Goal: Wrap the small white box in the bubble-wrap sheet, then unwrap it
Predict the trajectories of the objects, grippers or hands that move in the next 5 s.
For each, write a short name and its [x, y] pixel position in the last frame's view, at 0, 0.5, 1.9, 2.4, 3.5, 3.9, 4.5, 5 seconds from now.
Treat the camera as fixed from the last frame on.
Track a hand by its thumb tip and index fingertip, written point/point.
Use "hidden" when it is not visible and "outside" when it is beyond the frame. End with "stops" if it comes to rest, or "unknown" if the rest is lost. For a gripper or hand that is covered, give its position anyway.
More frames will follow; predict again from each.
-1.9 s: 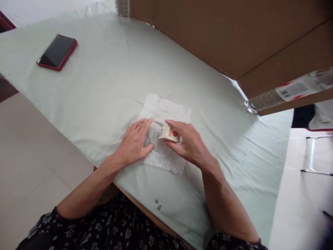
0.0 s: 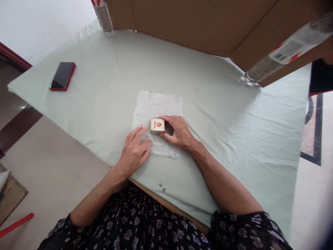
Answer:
small white box with red logo: [158, 126] [158, 125] [159, 129] [160, 131] [152, 131] hidden hidden hidden
left hand: [144, 147]/[152, 143] [152, 133]/[152, 134] [155, 127]/[154, 130] [154, 128]/[154, 126] [146, 130]/[147, 118] [139, 127]/[138, 119] [140, 131]/[132, 118] [143, 130]/[140, 133]
right hand: [160, 133]/[157, 118] [168, 128]/[162, 116] [165, 126]/[167, 129] [167, 124]/[171, 127] [158, 137]/[153, 136] [157, 136]/[150, 133] stops

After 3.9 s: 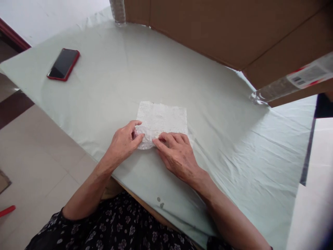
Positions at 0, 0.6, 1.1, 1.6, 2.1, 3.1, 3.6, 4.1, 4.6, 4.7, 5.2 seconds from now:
bubble-wrap sheet: [162, 126] [162, 126] [163, 125] [167, 125] [171, 126] [173, 131] [172, 129] [168, 127] stops
left hand: [142, 134]/[142, 124] [143, 137]/[135, 121] [147, 137]/[142, 140] [150, 134]/[144, 138] [160, 135]/[156, 135] [162, 141]/[165, 141] [162, 143]/[163, 142] [163, 141]/[165, 142] [161, 145]/[166, 126] [164, 145]/[166, 126] [164, 143]/[169, 129]
right hand: [161, 146]/[154, 142] [160, 147]/[153, 142] [160, 146]/[153, 141] [161, 146]/[153, 140] [163, 149]/[156, 147] [185, 144]/[188, 136] [176, 138]/[188, 124] [168, 137]/[180, 119] [168, 148]/[169, 125] [169, 149]/[167, 125] [176, 141]/[175, 122]

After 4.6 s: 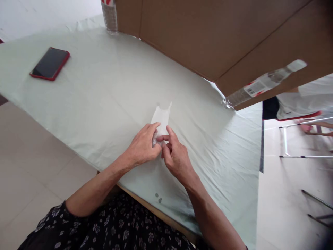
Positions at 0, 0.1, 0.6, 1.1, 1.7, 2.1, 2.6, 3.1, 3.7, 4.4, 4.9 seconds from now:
bubble-wrap sheet: [161, 125] [161, 125] [161, 127] [160, 125] [160, 126] [161, 127] [161, 143] [160, 146] [160, 139] [159, 137] [160, 136]
left hand: [157, 143]/[161, 126] [160, 143]/[162, 125] [160, 141]/[164, 128] [162, 139]/[167, 134] [162, 139]/[166, 134] [161, 139]/[165, 133] [156, 141]/[155, 125] [151, 149]/[158, 137] [156, 132]/[149, 139] [159, 141]/[160, 136] [160, 142]/[161, 134]
right hand: [164, 145]/[164, 124] [165, 146]/[163, 124] [171, 138]/[169, 121] [168, 131]/[165, 118] [160, 118]/[163, 116] [161, 117]/[161, 119] [162, 142]/[158, 140] [161, 150]/[156, 140] [160, 143]/[158, 129] [161, 136]/[162, 123] [161, 118]/[160, 114]

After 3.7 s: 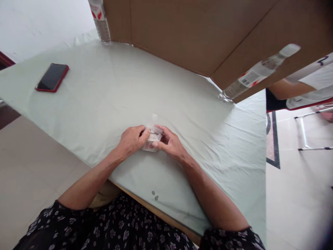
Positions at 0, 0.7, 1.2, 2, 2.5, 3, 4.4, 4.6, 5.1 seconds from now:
small white box with red logo: [153, 141] [153, 138] [153, 141] [147, 136] [149, 133] stops
bubble-wrap sheet: [153, 138] [152, 135] [152, 134] [147, 136] [148, 133] stops
left hand: [149, 131]/[143, 138] [151, 139]/[153, 135] [152, 140]/[154, 132] [146, 133]/[149, 130] [143, 129]/[145, 123] [140, 133]/[143, 119] [141, 130]/[141, 118] [141, 131]/[141, 116] [143, 134]/[140, 112]
right hand: [152, 140]/[151, 128] [153, 134]/[155, 122] [151, 117]/[152, 113] [153, 134]/[147, 133] [153, 137]/[159, 115] [146, 140]/[152, 118] [147, 140]/[152, 120] [147, 140]/[152, 119] [156, 134]/[156, 124]

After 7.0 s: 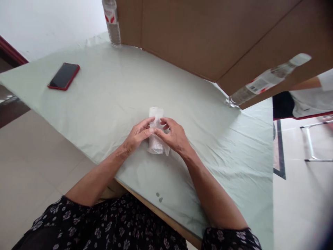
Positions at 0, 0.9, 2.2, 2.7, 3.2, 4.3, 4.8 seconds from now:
small white box with red logo: [156, 144] [161, 139] [161, 139] [161, 139] [166, 138] [205, 145] [205, 145]
bubble-wrap sheet: [157, 133] [162, 129] [161, 127] [160, 134] [158, 137] [158, 131] [157, 132]
left hand: [154, 128]/[156, 118] [157, 131]/[152, 122] [151, 136]/[154, 120] [145, 134]/[145, 137] [145, 153]/[146, 137] [152, 141]/[154, 131] [153, 146]/[153, 127]
right hand: [153, 128]/[158, 123] [173, 117]/[169, 122] [167, 130]/[168, 120] [170, 167]/[163, 160] [167, 142]/[166, 129] [157, 154]/[161, 133] [157, 154]/[162, 132]

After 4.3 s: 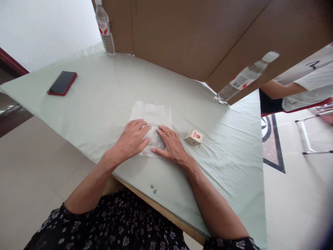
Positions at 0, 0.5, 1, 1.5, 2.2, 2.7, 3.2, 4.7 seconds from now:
small white box with red logo: [195, 138] [195, 138] [195, 138] [195, 138] [150, 131] stops
left hand: [144, 136]/[147, 128] [147, 143]/[146, 125] [148, 147]/[147, 124] [147, 148]/[147, 124] [148, 149]/[146, 120] [149, 149]/[147, 120] [149, 149]/[147, 121] [145, 140]/[146, 139]
right hand: [151, 149]/[155, 130] [151, 150]/[155, 129] [156, 143]/[156, 129] [189, 136]/[191, 121] [151, 138]/[146, 126] [152, 138]/[149, 125] [153, 138]/[149, 124] [159, 139]/[158, 142]

